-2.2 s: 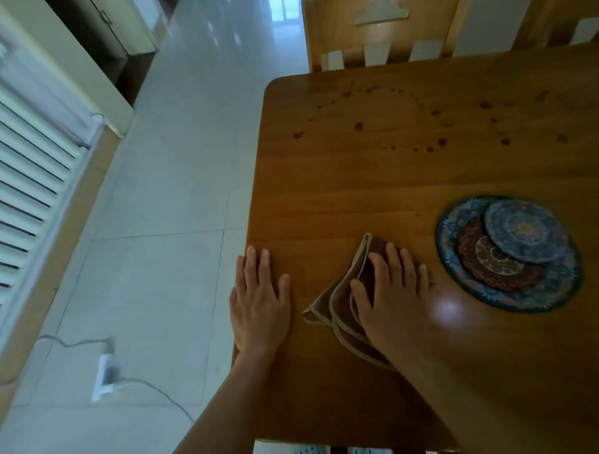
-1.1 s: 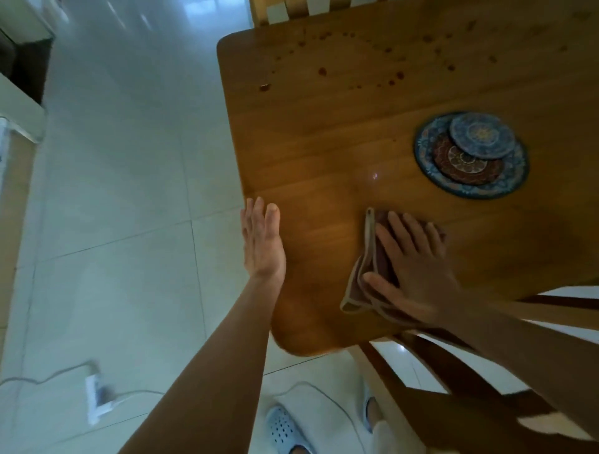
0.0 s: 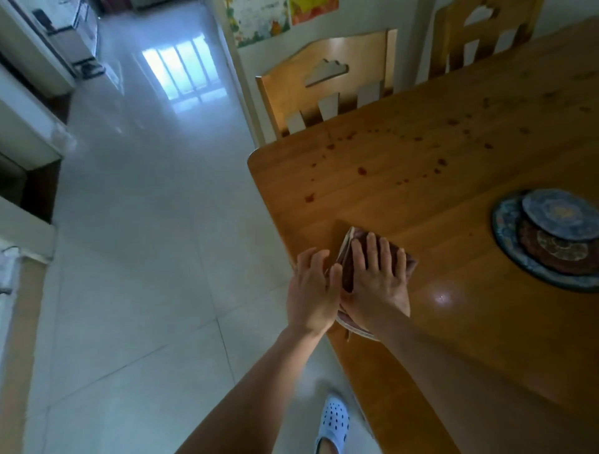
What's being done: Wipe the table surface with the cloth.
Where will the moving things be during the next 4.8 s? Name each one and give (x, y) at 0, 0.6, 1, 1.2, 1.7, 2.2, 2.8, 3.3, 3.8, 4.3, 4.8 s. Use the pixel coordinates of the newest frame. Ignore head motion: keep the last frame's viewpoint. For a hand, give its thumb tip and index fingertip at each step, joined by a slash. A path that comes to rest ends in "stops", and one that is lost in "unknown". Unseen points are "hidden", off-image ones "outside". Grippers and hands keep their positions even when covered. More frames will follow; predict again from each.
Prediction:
brown cloth with beige trim: (372, 281) (358, 239) (341, 236) (320, 186) (314, 147) (313, 170) (321, 163) (314, 202) (318, 204) (386, 209) (443, 184)
left hand: (334, 262)/(326, 252) (300, 196)/(303, 189) (286, 166)/(284, 163) (283, 161)/(282, 157) (283, 153)/(280, 154) (279, 152)/(276, 149) (280, 155)/(279, 153) (281, 153)/(280, 155) (283, 156)/(282, 159) (328, 149)/(324, 137) (333, 147)/(327, 139)
right hand: (336, 271)/(359, 236) (341, 233)/(352, 210) (319, 223)/(357, 216) (294, 177)/(328, 169) (301, 135)/(309, 126) (315, 161)/(319, 151) (298, 156)/(310, 133) (293, 202)/(297, 187) (291, 198)/(301, 184) (364, 199)/(395, 186) (447, 158)/(459, 161)

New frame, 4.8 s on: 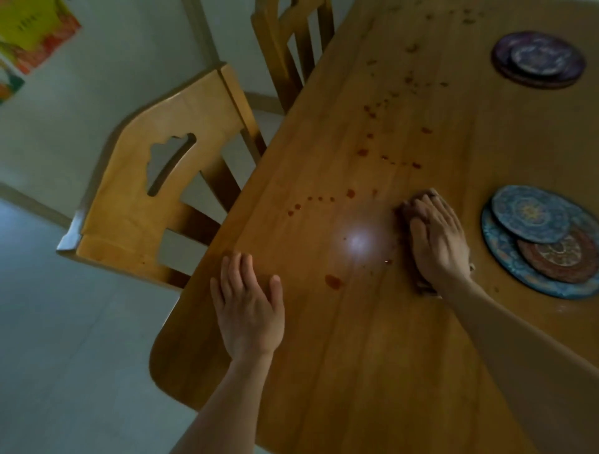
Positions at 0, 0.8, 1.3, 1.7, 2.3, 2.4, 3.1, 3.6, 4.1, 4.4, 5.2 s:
brown cloth with beige trim: (426, 243) (384, 256) (383, 318) (414, 302) (451, 308) (450, 308) (401, 258) (283, 250) (315, 243) (395, 321) (461, 292)
left hand: (274, 274)/(246, 257) (272, 275)/(246, 258) (271, 276)/(244, 257) (273, 276)/(244, 255) (273, 274)/(246, 255) (273, 275)/(246, 255) (268, 273)/(246, 255) (262, 270)/(237, 250) (269, 271)/(245, 252) (281, 275)/(253, 253) (319, 248)/(298, 221)
right hand: (417, 216)/(415, 203) (358, 245)/(363, 220) (392, 273)/(384, 281) (402, 257)/(424, 268) (447, 286)/(470, 251) (446, 286)/(479, 267) (375, 259)/(383, 233) (264, 274)/(258, 244) (291, 253)/(293, 229) (369, 346)/(368, 305) (428, 300)/(437, 270)

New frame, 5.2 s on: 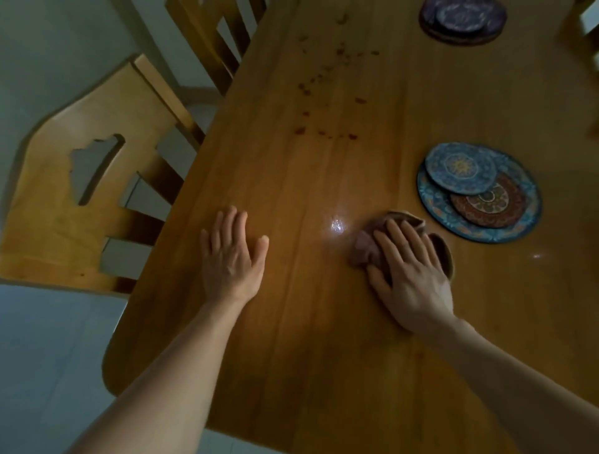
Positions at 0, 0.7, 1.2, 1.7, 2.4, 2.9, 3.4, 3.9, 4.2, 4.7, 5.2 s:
brown cloth with beige trim: (401, 253) (353, 242) (296, 241) (367, 159) (340, 156) (270, 261) (290, 274) (252, 252) (255, 232) (272, 191) (265, 203)
left hand: (262, 232)/(241, 209) (252, 232)/(242, 215) (236, 207)/(234, 192) (230, 180)/(223, 167) (222, 190)/(223, 182) (224, 190)/(229, 187) (291, 248)/(286, 238) (240, 184)/(233, 194) (222, 117)/(231, 124) (204, 186)/(258, 216) (175, 146)/(172, 126)
right hand: (370, 265)/(379, 235) (337, 265)/(331, 230) (269, 258)/(280, 227) (350, 138)/(371, 133) (318, 151)/(331, 135) (260, 260)/(256, 238) (319, 250)/(319, 256) (301, 237)/(291, 182) (269, 215)/(261, 222) (301, 128)/(275, 123) (350, 191)/(358, 193)

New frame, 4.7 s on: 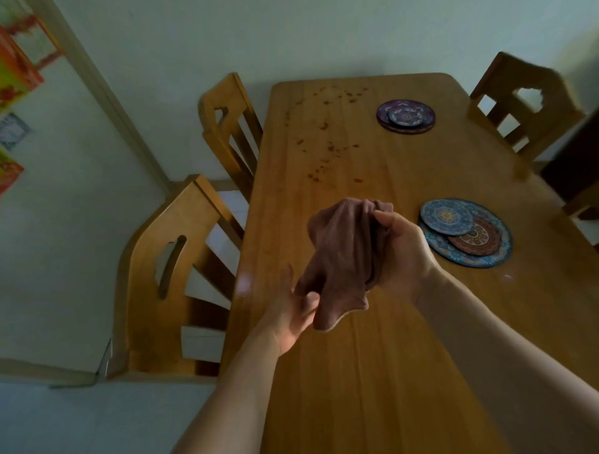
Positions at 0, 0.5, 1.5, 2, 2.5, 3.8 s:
brown cloth with beige trim: (346, 257) (337, 268) (357, 289) (327, 299) (332, 290) (360, 301)
left hand: (291, 263)/(322, 279) (263, 238)/(262, 224) (309, 319)/(309, 314) (277, 292)/(282, 292) (282, 305)/(278, 289) (295, 306)/(279, 282)
right hand: (371, 215)/(350, 214) (395, 248)/(399, 248) (429, 289)/(421, 292) (321, 319)/(305, 311) (307, 298)/(320, 268) (332, 306)/(344, 277)

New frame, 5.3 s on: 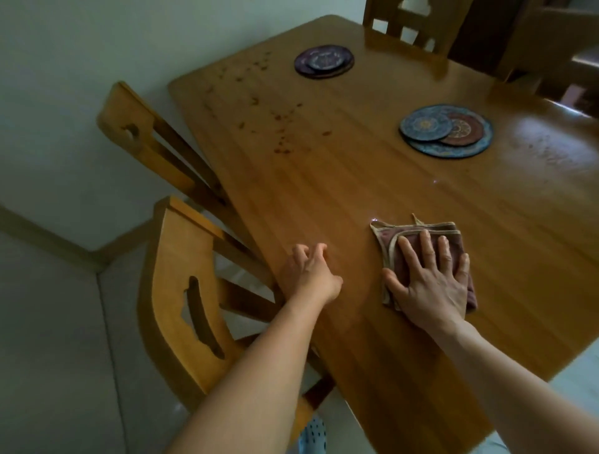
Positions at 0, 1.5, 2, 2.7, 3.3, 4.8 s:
brown cloth with beige trim: (423, 267) (277, 188) (332, 136) (258, 160) (269, 147) (305, 132)
left hand: (338, 274)/(324, 241) (249, 146)/(247, 153) (249, 140)/(253, 140) (244, 133)/(248, 130) (277, 153)/(287, 144) (311, 146)/(327, 133)
right hand: (387, 268)/(403, 236) (261, 195)/(272, 178) (316, 130)/(333, 122) (245, 159)/(247, 152) (319, 150)/(338, 143) (318, 153)/(339, 145)

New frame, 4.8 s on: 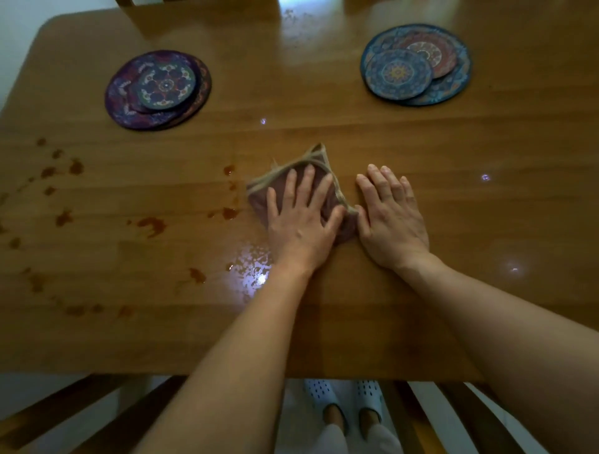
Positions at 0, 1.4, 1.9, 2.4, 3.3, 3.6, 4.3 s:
brown cloth with beige trim: (299, 198) (237, 147) (221, 151) (295, 211) (308, 269) (323, 268) (172, 238)
left hand: (339, 206)/(327, 173) (264, 144)/(250, 120) (247, 149)/(233, 124) (332, 225)/(325, 189) (231, 232)/(261, 234) (154, 307)/(124, 309) (110, 310)/(79, 314)
right hand: (357, 206)/(361, 173) (321, 208)/(324, 178) (327, 201)/(329, 171) (329, 190)/(330, 174) (299, 218)/(312, 233) (299, 272)/(293, 238) (123, 273)/(141, 222)

